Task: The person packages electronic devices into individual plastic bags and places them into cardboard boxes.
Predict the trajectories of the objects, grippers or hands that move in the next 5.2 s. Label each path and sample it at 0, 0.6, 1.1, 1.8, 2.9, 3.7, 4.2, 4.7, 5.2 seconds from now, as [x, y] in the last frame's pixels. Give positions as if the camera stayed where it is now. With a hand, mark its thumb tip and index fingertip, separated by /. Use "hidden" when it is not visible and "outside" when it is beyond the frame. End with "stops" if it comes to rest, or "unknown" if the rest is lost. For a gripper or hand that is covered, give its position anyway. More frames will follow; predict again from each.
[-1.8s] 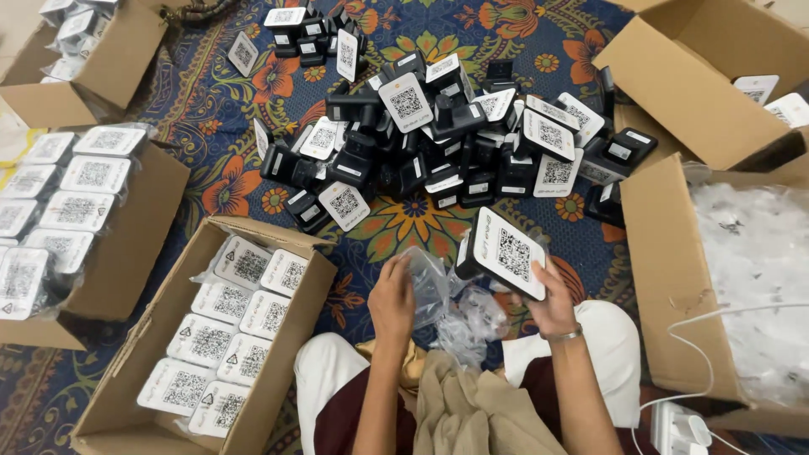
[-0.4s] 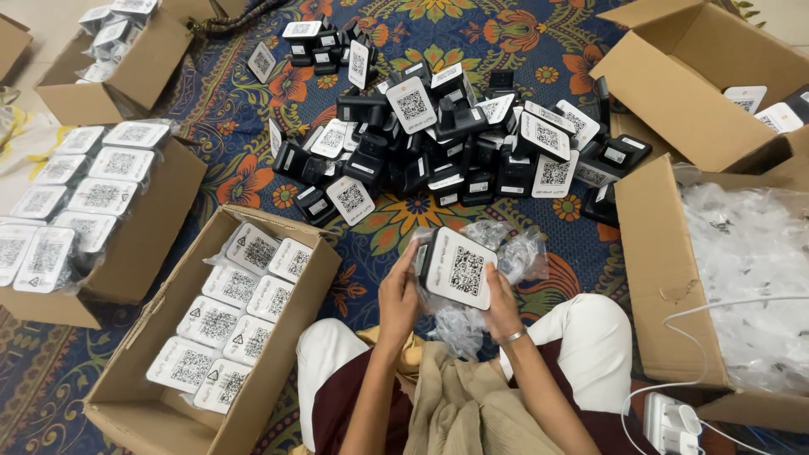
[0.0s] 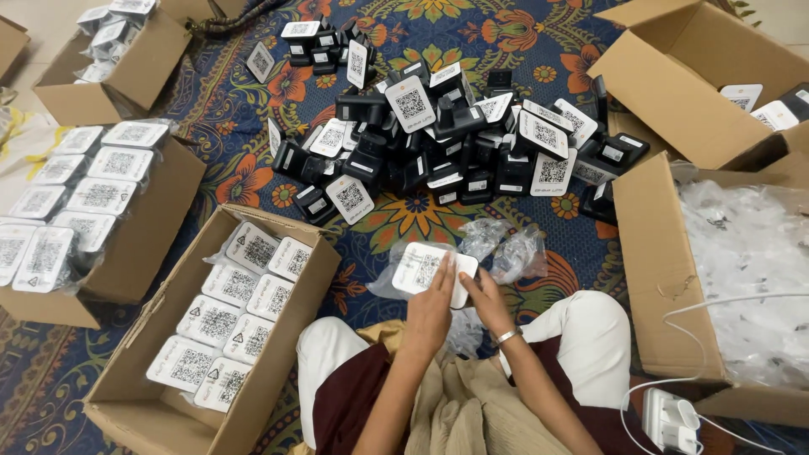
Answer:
black QR-code device: [434, 272] [417, 276] [412, 302] [411, 299] [412, 321] [340, 294] [200, 288] [236, 279] [223, 286]
clear plastic bag: [411, 272] [419, 276] [413, 290] [416, 287] [413, 314] [335, 293] [195, 289] [233, 278] [219, 285]
left hand: [435, 301]/[449, 258] [440, 320]/[437, 276] [397, 284]/[422, 256] [365, 232]/[367, 221] [427, 312]/[414, 292] [361, 329]/[353, 307] [218, 300]/[211, 294] [248, 295]/[240, 291] [268, 285]/[239, 296]
right hand: [464, 275]/[462, 271] [426, 271]/[434, 277] [431, 275]/[426, 272] [467, 241]/[470, 238] [425, 291]/[431, 290] [374, 302]/[374, 271] [316, 321]/[284, 298] [311, 313]/[286, 299] [304, 320]/[283, 302]

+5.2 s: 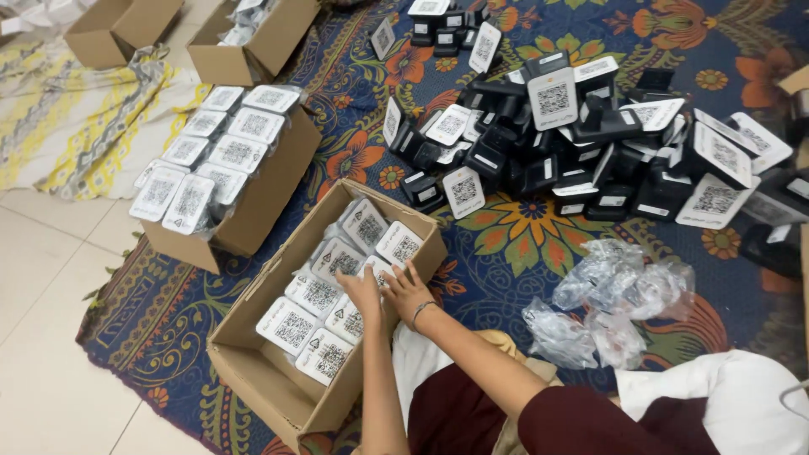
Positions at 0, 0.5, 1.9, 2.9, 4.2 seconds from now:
clear plastic bag: [599, 272] [599, 272] [569, 326] [605, 332] [560, 306]
left hand: [367, 265]/[337, 270] [532, 293]/[526, 284] [552, 293]/[545, 290] [555, 289]/[535, 273] [572, 318]/[573, 287]
right hand: [399, 307]/[380, 285] [526, 315]/[528, 292] [591, 307]/[574, 297] [649, 305]/[560, 284] [573, 335]/[566, 282]

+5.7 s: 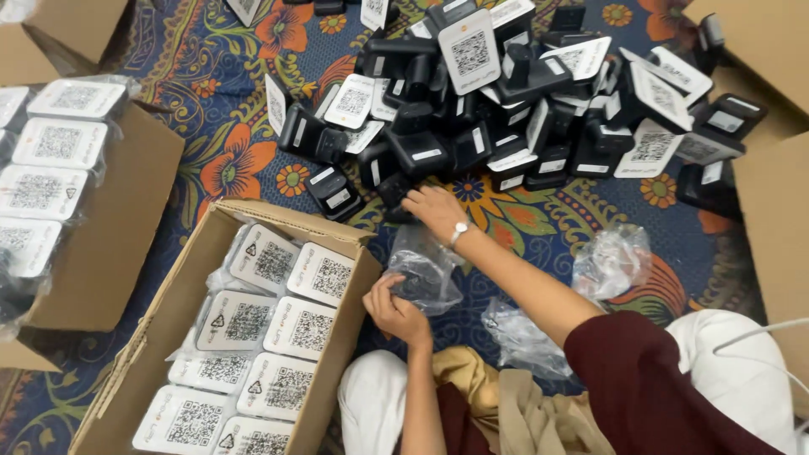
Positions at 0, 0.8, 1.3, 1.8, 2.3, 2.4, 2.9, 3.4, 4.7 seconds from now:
black QR-code device: [398, 196] [538, 307] [620, 328] [568, 314] [571, 297] [560, 289] [570, 332] [606, 382] [520, 326]
clear plastic bag: [423, 268] [445, 288] [452, 263] [535, 270] [489, 254] [491, 258] [508, 307] [523, 340] [472, 306]
left hand: [393, 292]/[401, 279] [416, 306]/[414, 289] [459, 295]/[491, 253] [522, 294]/[548, 261] [540, 329]/[549, 309] [560, 327]/[569, 309] [602, 366]/[624, 337] [543, 330]/[556, 308] [467, 261]/[470, 241]
right hand: [420, 215]/[409, 207] [526, 303]/[540, 288] [600, 297]/[564, 276] [549, 294]/[532, 286] [540, 299]/[527, 284] [532, 297]/[521, 287] [523, 319]/[511, 300] [511, 331]/[501, 322] [508, 314]/[502, 298]

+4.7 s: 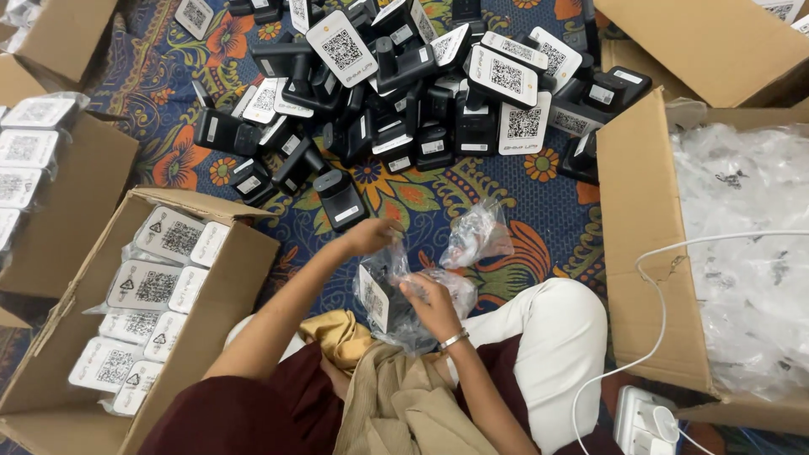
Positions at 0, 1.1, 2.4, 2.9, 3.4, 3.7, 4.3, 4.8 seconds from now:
black QR-code device: [382, 296] [392, 260] [108, 339] [162, 322] [145, 335] [154, 334] [138, 339] [138, 339]
clear plastic bag: [386, 286] [388, 258] [103, 340] [157, 320] [140, 333] [150, 332] [135, 339] [135, 339]
clear plastic bag: [415, 331] [415, 331] [415, 331] [415, 331] [415, 331] [415, 331] [415, 331] [428, 315]
clear plastic bag: [477, 234] [477, 234] [477, 234] [477, 234] [477, 234] [477, 234] [477, 234] [507, 248]
left hand: [393, 247]/[399, 228] [386, 250]/[374, 240] [151, 333]/[137, 328] [195, 329]/[180, 328] [137, 331]/[126, 332] [151, 331]/[133, 332] [298, 247]/[261, 231] [472, 311]/[465, 278]
right hand: [399, 290]/[402, 277] [450, 265]/[468, 247] [254, 348]/[220, 310] [263, 352]/[230, 308] [255, 361]/[245, 314] [256, 362]/[244, 314] [316, 334]/[302, 299] [473, 290]/[490, 260]

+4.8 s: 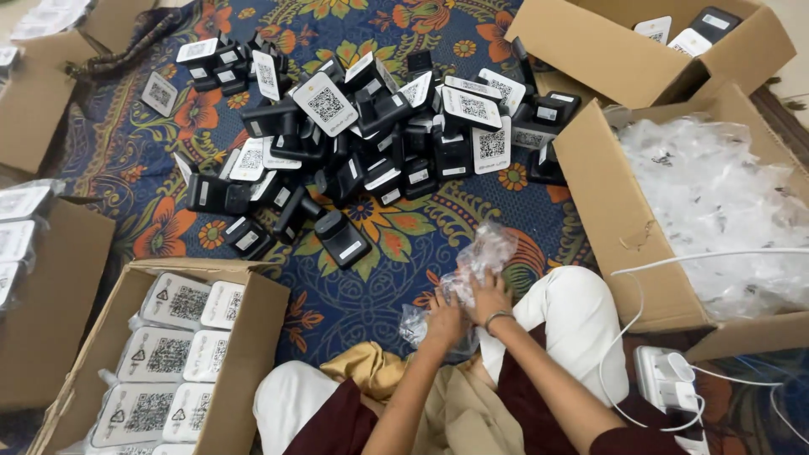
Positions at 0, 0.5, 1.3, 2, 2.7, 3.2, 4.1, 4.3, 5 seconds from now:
clear plastic bag: [427, 329] [425, 337] [397, 313] [398, 302] [386, 306] [399, 321] [402, 277] [388, 280] [324, 250]
clear plastic bag: [487, 253] [461, 250] [430, 233] stops
left hand: [464, 321]/[452, 291] [433, 337]/[422, 311] [370, 315]/[374, 301] [362, 311]/[362, 303] [423, 304]/[422, 288] [367, 285]/[368, 281] [383, 273]/[350, 252] [445, 301]/[432, 275] [306, 276]/[294, 262]
right hand: [461, 300]/[471, 270] [455, 312]/[452, 279] [429, 295]/[423, 294] [441, 276]/[438, 254] [399, 346]/[394, 321] [409, 328]/[385, 296] [420, 303]/[425, 252] [421, 307]/[422, 280] [424, 306]/[422, 289]

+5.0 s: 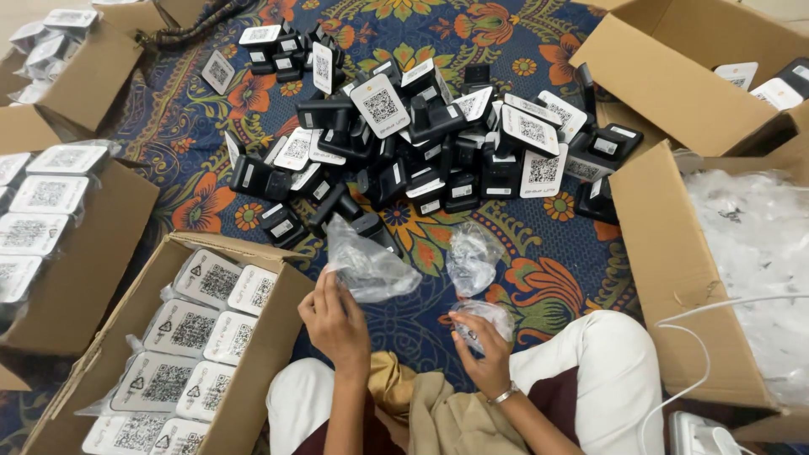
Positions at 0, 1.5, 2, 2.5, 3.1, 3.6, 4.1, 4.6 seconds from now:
black QR-code device: [372, 233] [417, 314] [437, 310] [479, 290] [469, 313] [449, 302] [438, 300] [440, 360]
clear plastic bag: [367, 265] [352, 297] [372, 315] [406, 303] [426, 328] [414, 277] [435, 291] [437, 350]
left hand: [341, 286]/[332, 271] [365, 315]/[367, 287] [358, 322]/[363, 283] [388, 294]/[394, 259] [422, 294]/[441, 264] [423, 307]/[450, 266] [470, 350]/[487, 309] [426, 328]/[444, 301]
right hand: [456, 333]/[457, 316] [423, 346]/[439, 307] [445, 327]/[457, 313] [520, 293]/[482, 281] [516, 295]/[474, 293] [473, 301]/[460, 303] [449, 326]/[440, 308] [430, 322]/[418, 320]

